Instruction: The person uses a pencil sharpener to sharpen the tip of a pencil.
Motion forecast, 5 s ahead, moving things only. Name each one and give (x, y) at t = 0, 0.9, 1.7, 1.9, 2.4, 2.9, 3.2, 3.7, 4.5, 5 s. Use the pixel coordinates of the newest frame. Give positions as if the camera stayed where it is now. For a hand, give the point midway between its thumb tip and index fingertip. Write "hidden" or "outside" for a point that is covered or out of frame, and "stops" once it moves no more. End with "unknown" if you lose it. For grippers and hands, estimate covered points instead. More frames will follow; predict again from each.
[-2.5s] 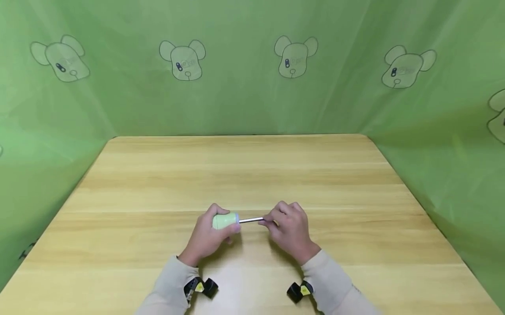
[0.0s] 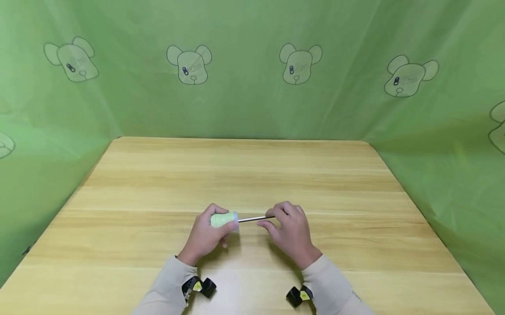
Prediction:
right hand: (274, 219) (275, 229) (275, 222) (275, 225) (276, 226) (274, 223) (274, 232) (272, 222) stops

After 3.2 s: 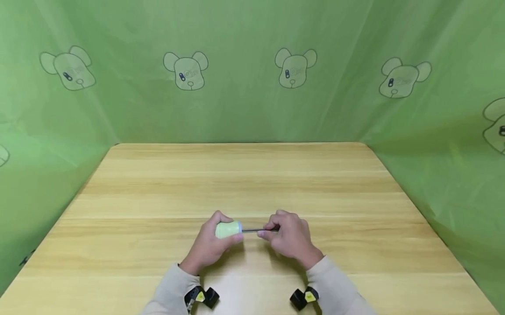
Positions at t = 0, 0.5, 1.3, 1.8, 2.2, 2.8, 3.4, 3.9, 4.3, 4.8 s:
right hand: (273, 235) (271, 225) (272, 230) (273, 228) (273, 224) (276, 230) (269, 223) (274, 227) (279, 236) (274, 222)

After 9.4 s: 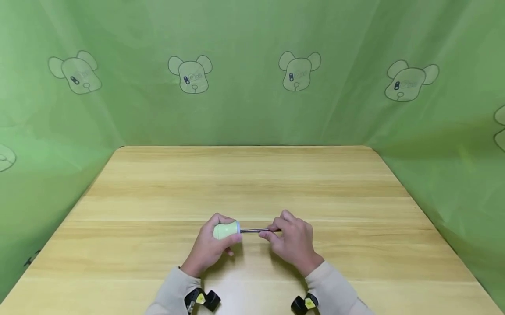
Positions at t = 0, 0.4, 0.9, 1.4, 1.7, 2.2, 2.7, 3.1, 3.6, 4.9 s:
left hand: (252, 230) (252, 230) (246, 224) (255, 233) (249, 226) (247, 226) (253, 233) (244, 222) (248, 231) (254, 232)
right hand: (276, 234) (274, 233) (275, 224) (281, 234) (277, 222) (279, 228) (279, 236) (276, 223) (279, 236) (283, 229)

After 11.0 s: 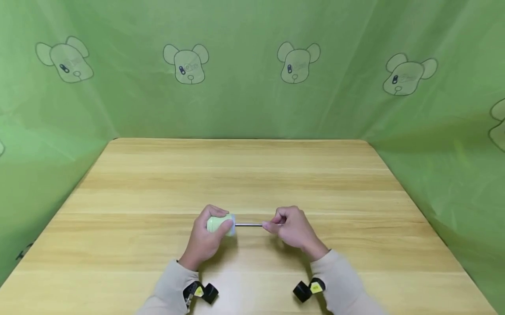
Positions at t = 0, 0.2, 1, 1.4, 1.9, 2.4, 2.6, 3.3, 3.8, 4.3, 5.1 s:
right hand: (281, 226) (275, 218) (279, 229) (274, 217) (277, 221) (276, 223) (276, 220) (277, 233) (276, 218) (278, 229) (279, 219)

